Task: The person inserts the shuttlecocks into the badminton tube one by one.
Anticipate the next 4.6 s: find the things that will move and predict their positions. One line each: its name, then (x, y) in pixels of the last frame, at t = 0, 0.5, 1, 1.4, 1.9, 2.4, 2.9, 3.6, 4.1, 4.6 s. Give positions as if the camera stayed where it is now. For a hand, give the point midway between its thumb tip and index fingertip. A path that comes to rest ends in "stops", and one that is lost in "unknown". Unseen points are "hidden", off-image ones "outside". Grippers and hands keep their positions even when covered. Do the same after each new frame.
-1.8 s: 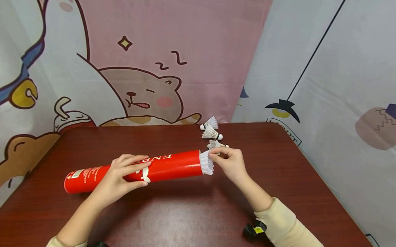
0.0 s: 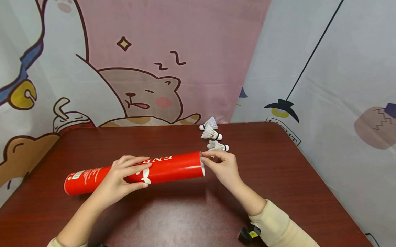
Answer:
white feather shuttlecock: (217, 147) (217, 147) (216, 148) (216, 148) (215, 150) (218, 152) (219, 149) (221, 147) (215, 155) (208, 162)
right hand: (206, 157) (219, 147) (220, 146) (218, 146) (221, 147) (227, 144) (228, 140) (233, 137) (225, 143) (215, 150)

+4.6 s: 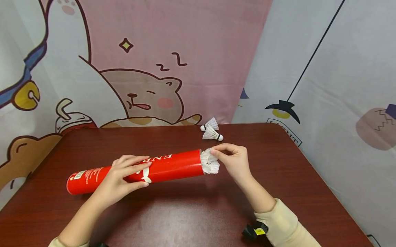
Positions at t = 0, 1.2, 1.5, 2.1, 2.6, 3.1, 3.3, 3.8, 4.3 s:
right hand: (216, 151) (205, 162) (204, 160) (215, 147) (225, 129) (225, 124) (224, 124) (221, 126) (220, 127)

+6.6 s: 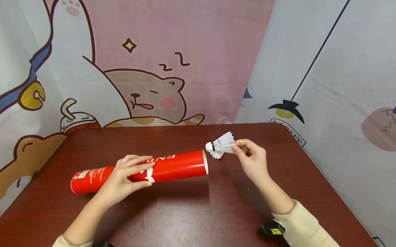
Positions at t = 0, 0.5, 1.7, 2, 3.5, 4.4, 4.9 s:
white plastic shuttlecock: (222, 144) (216, 155) (208, 165) (208, 165) hidden hidden hidden
right hand: (238, 148) (231, 159) (215, 172) (212, 171) (225, 151) stops

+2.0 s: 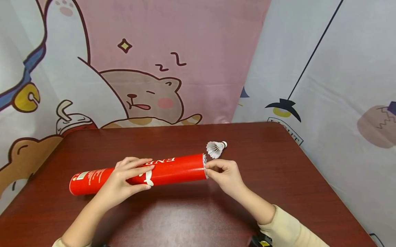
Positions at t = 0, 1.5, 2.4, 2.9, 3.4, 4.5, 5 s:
white feather shuttlecock: (215, 149) (215, 149) (214, 149) (215, 149) (214, 150) (219, 148) (226, 149)
right hand: (209, 171) (222, 150) (224, 148) (223, 148) (225, 149) (234, 143) (242, 143)

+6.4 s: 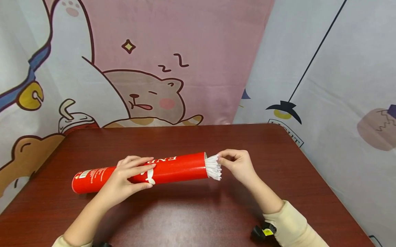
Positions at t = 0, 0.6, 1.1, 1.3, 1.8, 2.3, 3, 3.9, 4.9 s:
red badminton tube: (140, 173) (142, 174) (142, 174) (142, 174) (142, 175) (141, 174) (136, 171) (124, 171) (125, 173)
left hand: (157, 178) (159, 179) (160, 180) (160, 179) (160, 179) (159, 178) (153, 174) (150, 170) (152, 171)
right hand: (222, 160) (215, 163) (210, 165) (209, 166) (209, 165) (213, 160) (227, 152) (246, 160) (252, 162)

